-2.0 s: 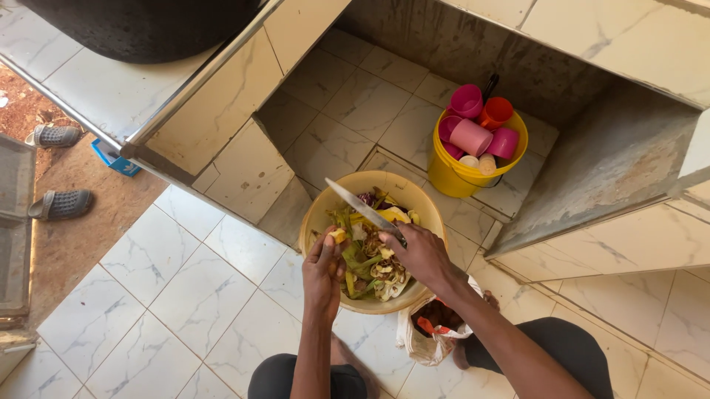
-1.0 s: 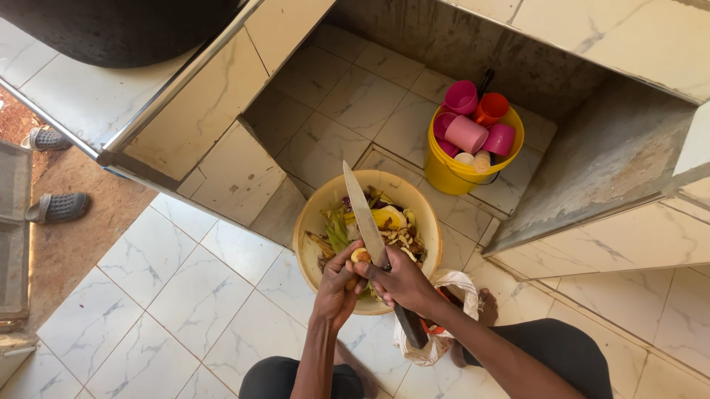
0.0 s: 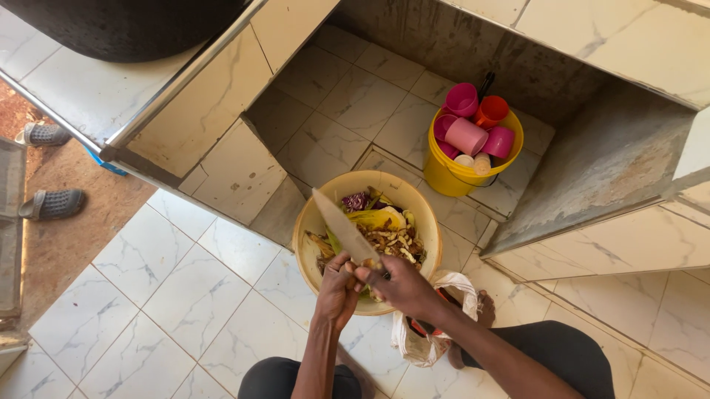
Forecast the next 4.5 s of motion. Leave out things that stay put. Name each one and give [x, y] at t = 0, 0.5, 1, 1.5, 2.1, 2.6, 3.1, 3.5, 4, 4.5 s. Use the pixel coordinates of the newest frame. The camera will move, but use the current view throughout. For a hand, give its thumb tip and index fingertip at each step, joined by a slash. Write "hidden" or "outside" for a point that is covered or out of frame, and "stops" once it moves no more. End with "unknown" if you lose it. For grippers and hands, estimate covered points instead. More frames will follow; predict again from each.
large kitchen knife with dark handle: [367, 258] [381, 254] [372, 254] [377, 258] [368, 264] [375, 247] [386, 247] [379, 246] [372, 239] [384, 241]
small peeled yellow potato: [359, 267] [364, 261] [364, 262] [328, 244] hidden hidden hidden hidden hidden hidden
small potato: hidden hidden hidden hidden hidden [321, 251] [367, 254] [365, 254] [362, 254] [373, 250]
left hand: [355, 262]/[360, 246] [357, 268]/[366, 249] [356, 271]/[360, 253] [318, 246]/[329, 234] outside [313, 233]/[323, 224] [357, 253]/[370, 241] [356, 253]/[362, 240] [354, 252]/[360, 242] [369, 254]/[373, 236]
right hand: [360, 269]/[370, 281] [357, 264]/[371, 270] [358, 261]/[374, 277] [380, 224]/[365, 261] [376, 236]/[350, 268] [358, 260]/[361, 250] [365, 262]/[367, 249] [365, 257]/[366, 246] [369, 251]/[371, 261] [374, 254]/[388, 270]

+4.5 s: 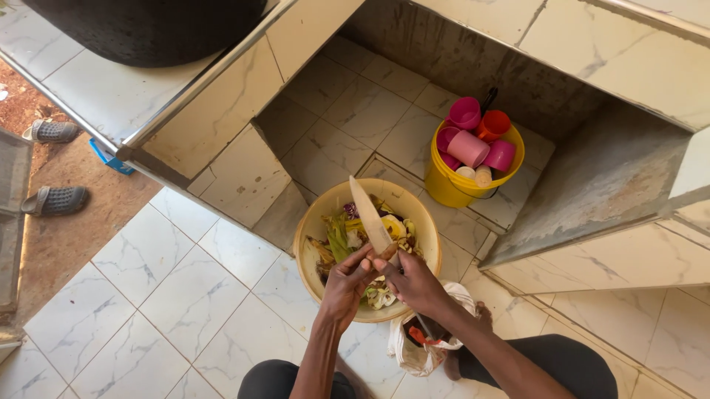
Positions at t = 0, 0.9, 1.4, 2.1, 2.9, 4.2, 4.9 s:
right hand: [376, 262]/[388, 278] [372, 259]/[388, 271] [373, 269]/[380, 251] [372, 263]/[388, 278] [377, 263]/[385, 277] [375, 266]/[384, 270] [376, 258]/[387, 279]

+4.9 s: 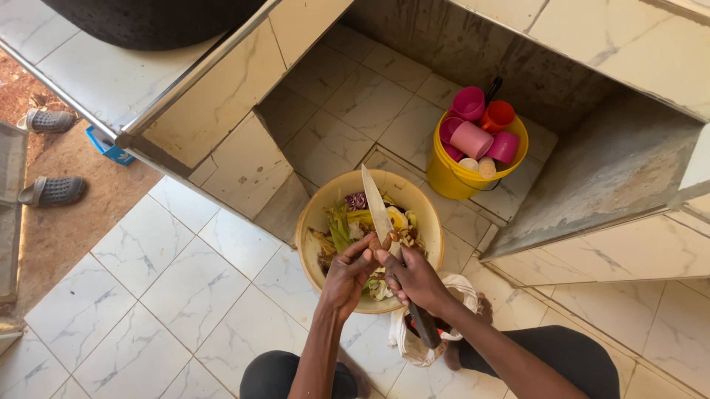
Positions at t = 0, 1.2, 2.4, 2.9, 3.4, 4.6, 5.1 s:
left hand: [372, 250]/[374, 232] [372, 248]/[374, 235] [373, 251]/[368, 236] [357, 241]/[376, 225] [368, 250]/[380, 235] stops

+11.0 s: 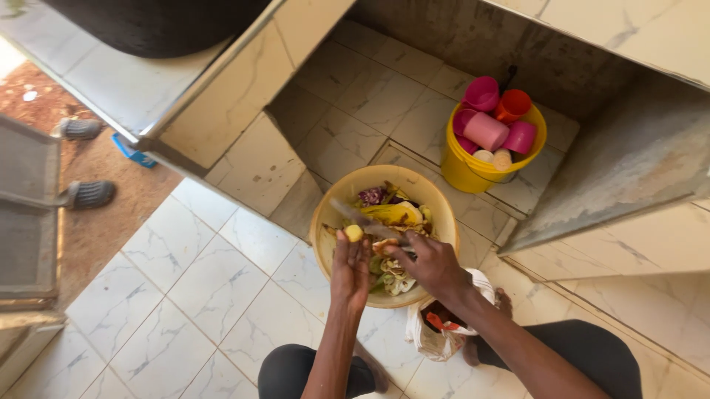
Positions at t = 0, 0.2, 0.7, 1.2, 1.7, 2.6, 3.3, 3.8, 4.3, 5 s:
large kitchen knife with dark handle: [387, 233] [398, 227] [423, 222] [469, 215] [478, 211] [473, 220] [449, 232] [411, 251] [406, 247] [394, 241]
small potato: [353, 233] [316, 228] hidden hidden hidden hidden hidden hidden hidden hidden
small brown potato: hidden hidden hidden hidden hidden hidden [449, 295] [392, 256] [385, 252] [386, 253]
small brown potato: hidden hidden hidden hidden hidden hidden [432, 320] [378, 277] [376, 279] [382, 276]
left hand: [343, 235]/[351, 225] [305, 234]/[313, 220] outside [438, 328]/[436, 319] [468, 335]/[468, 318] [483, 352]/[479, 350] [447, 290]/[456, 297] [383, 240]/[393, 243] [375, 246]/[389, 237] [372, 245]/[386, 243]
right hand: [388, 251]/[404, 236] [396, 248]/[407, 225] [412, 234]/[428, 217] [456, 219]/[471, 204] [471, 214]/[486, 205] [461, 221]/[477, 216] [434, 231]/[438, 239] [390, 264]/[400, 262] [387, 257]/[403, 265] [384, 255]/[398, 237]

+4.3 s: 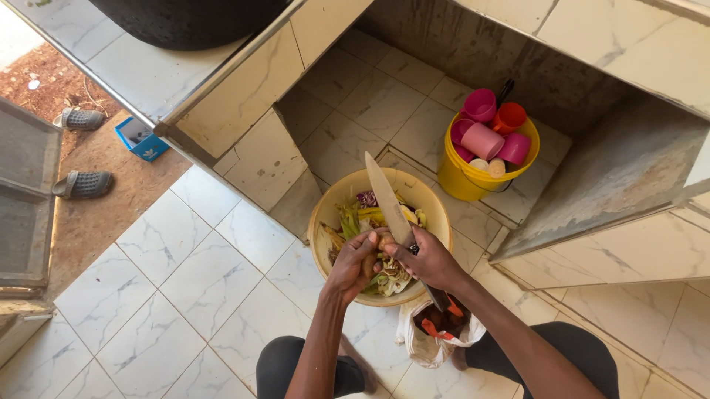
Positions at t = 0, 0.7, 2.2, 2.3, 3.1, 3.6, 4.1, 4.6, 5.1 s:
right hand: [386, 243]/[401, 252] [383, 244]/[396, 229] [386, 249]/[402, 262] [385, 249]/[401, 261] [391, 236]/[404, 250] [393, 236]/[402, 251] [389, 246]/[404, 259] [389, 242]/[398, 263] [400, 226]/[402, 242]

